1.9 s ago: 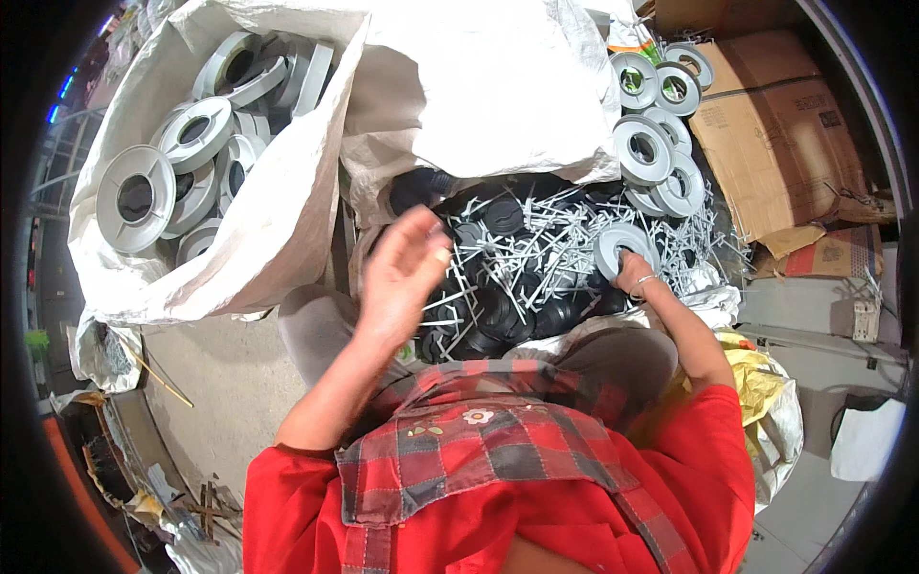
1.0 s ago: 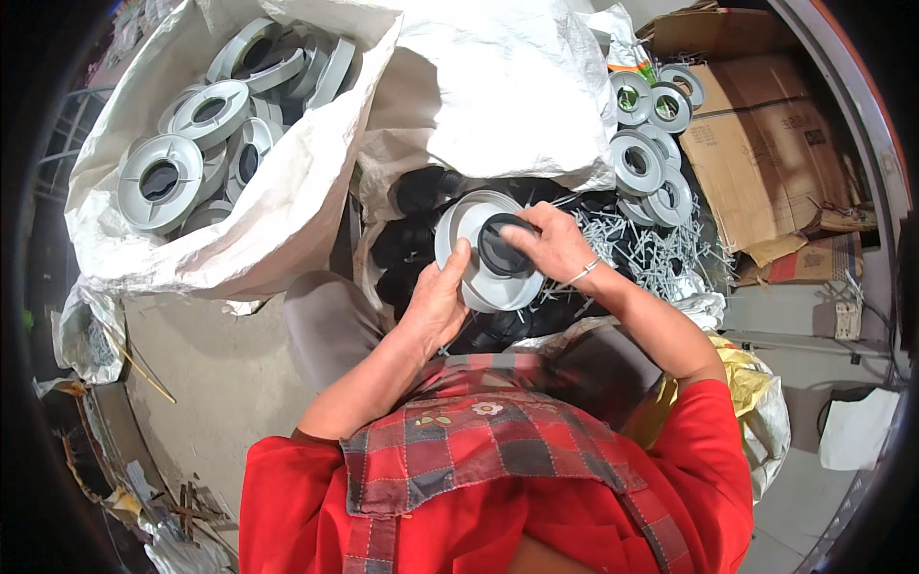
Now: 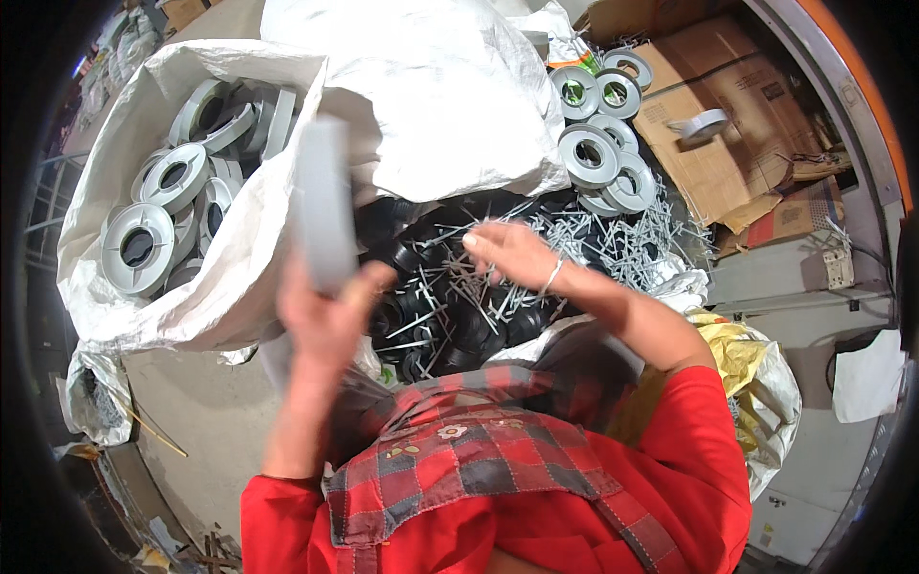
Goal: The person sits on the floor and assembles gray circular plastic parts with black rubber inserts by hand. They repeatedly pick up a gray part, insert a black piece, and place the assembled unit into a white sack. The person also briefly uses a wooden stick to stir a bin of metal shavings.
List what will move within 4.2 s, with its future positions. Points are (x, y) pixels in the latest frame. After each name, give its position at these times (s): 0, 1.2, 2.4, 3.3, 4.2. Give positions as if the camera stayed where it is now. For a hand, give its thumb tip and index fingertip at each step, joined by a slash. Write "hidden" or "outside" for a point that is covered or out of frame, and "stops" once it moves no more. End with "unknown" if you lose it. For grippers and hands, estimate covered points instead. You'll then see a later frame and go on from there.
gray plastic ring: (324, 204) (198, 240) stops
gray plastic ring: (589, 155) (354, 301) (420, 290) (128, 246) (128, 246)
gray plastic ring: (629, 184) (629, 184) (629, 184) (614, 210) (340, 292)
black rubber insert: hidden (409, 241) (453, 284) hidden (125, 247)
left hand: (374, 274)/(325, 241) (360, 288)/(360, 289) (422, 312)/(424, 296) (389, 288)/(380, 245) (358, 285)/(364, 287)
right hand: (475, 231)/(480, 245) (420, 239)/(420, 229) (444, 326)/(446, 254) (588, 243)/(608, 220) (414, 210)/(430, 209)

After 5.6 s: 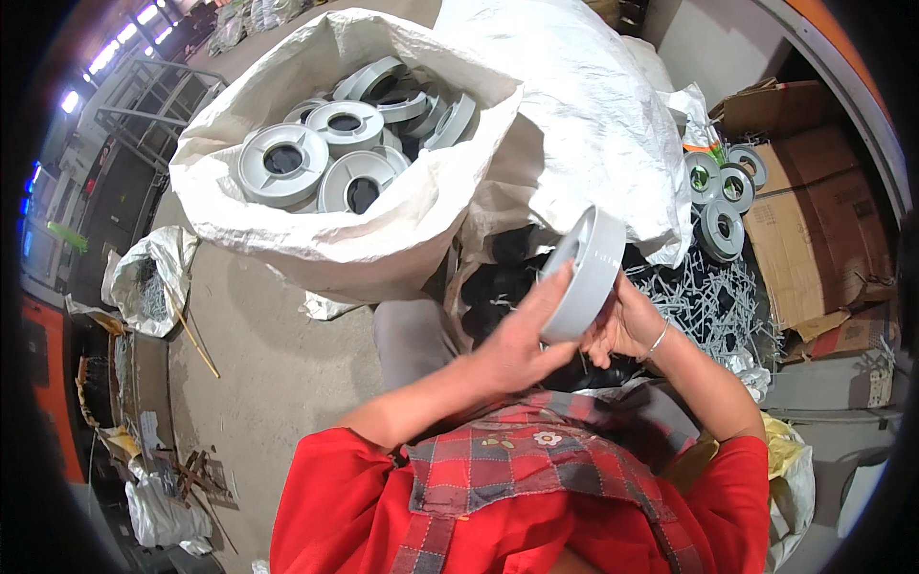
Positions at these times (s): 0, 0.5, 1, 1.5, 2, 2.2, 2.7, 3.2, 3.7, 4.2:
gray plastic ring: (582, 276) (328, 103) (409, 110) stops
gray plastic ring: hidden (653, 344) (668, 343) (542, 322) (491, 299) (496, 305) (528, 317) (512, 300) (486, 240) hidden
black rubber insert: hidden hidden hidden hidden hidden (580, 300) (550, 321) (540, 296) (497, 265) hidden
left hand: (565, 332)/(560, 262) (539, 295)/(524, 240) (561, 349)/(558, 308) (525, 315)/(539, 320) (490, 298)/(490, 303) (497, 306)/(501, 300) (516, 311)/(528, 315) (513, 312)/(514, 308) (506, 332)/(508, 302) (404, 235)/(408, 184)
right hand: (608, 267)/(570, 307) (643, 361)/(655, 346) (648, 356)/(653, 340) (576, 309)/(578, 311) (569, 339)/(568, 338) (585, 285)/(589, 280) (557, 346)/(540, 290) (541, 328)/(558, 291) (508, 307)/(513, 286) (618, 375)/(635, 367)

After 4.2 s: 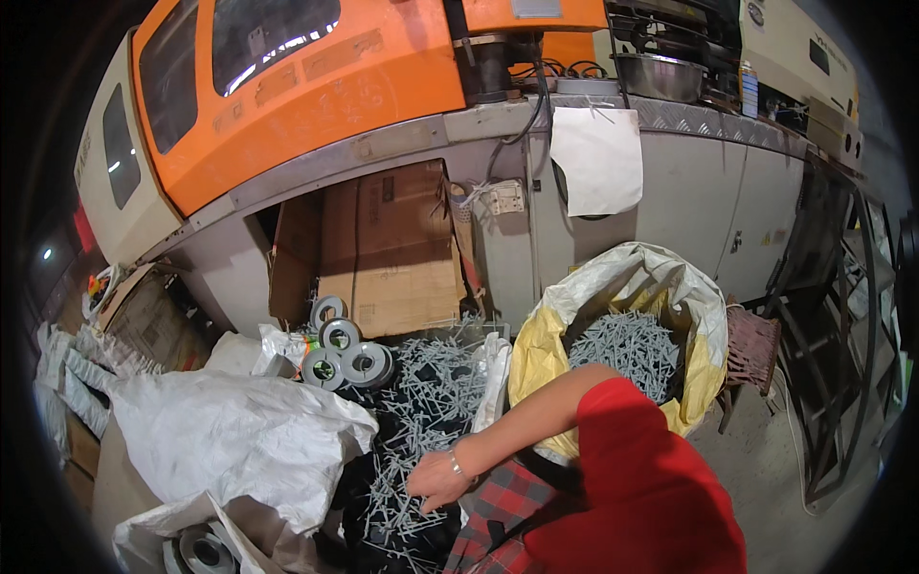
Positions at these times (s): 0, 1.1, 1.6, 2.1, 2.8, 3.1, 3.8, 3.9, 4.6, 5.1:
right hand: (417, 518)/(418, 499) (393, 568)/(388, 563) outside/(352, 570) outside unknown

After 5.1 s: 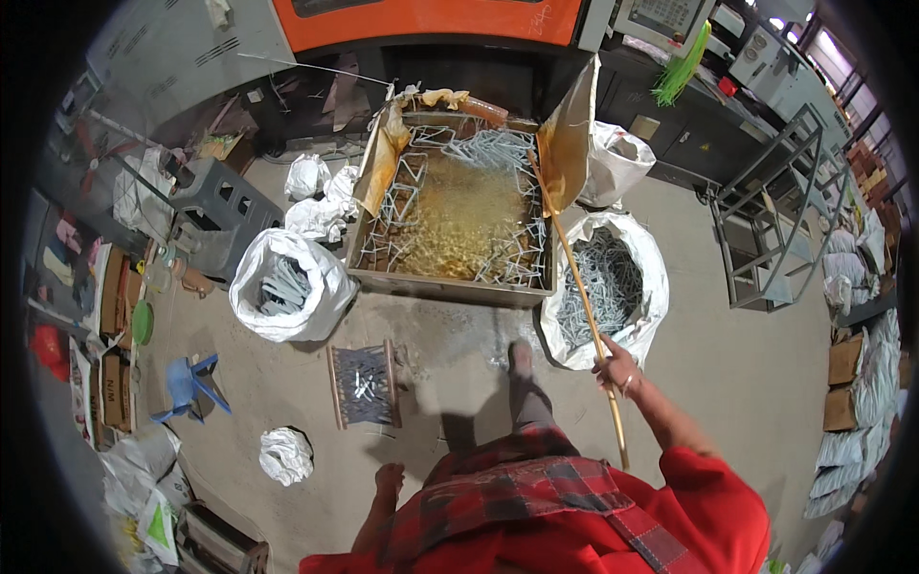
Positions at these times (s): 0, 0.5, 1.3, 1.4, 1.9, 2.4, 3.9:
wooden stick: (582, 294) (539, 189) (542, 230) (550, 248) (600, 359) (605, 285) hidden
left hand: (399, 466)/(397, 470) (434, 446)/(436, 456) (404, 405)/(405, 415) (398, 397)/(398, 407) (395, 340)/(392, 348) (438, 363)/(435, 370) (742, 446)/(739, 443)
right hand: (596, 356)/(602, 333) (541, 205)/(545, 207) (551, 266)/(554, 265) (554, 280)/(559, 281) (603, 455)/(602, 466) (585, 317)/(578, 313) (689, 544)/(678, 548)

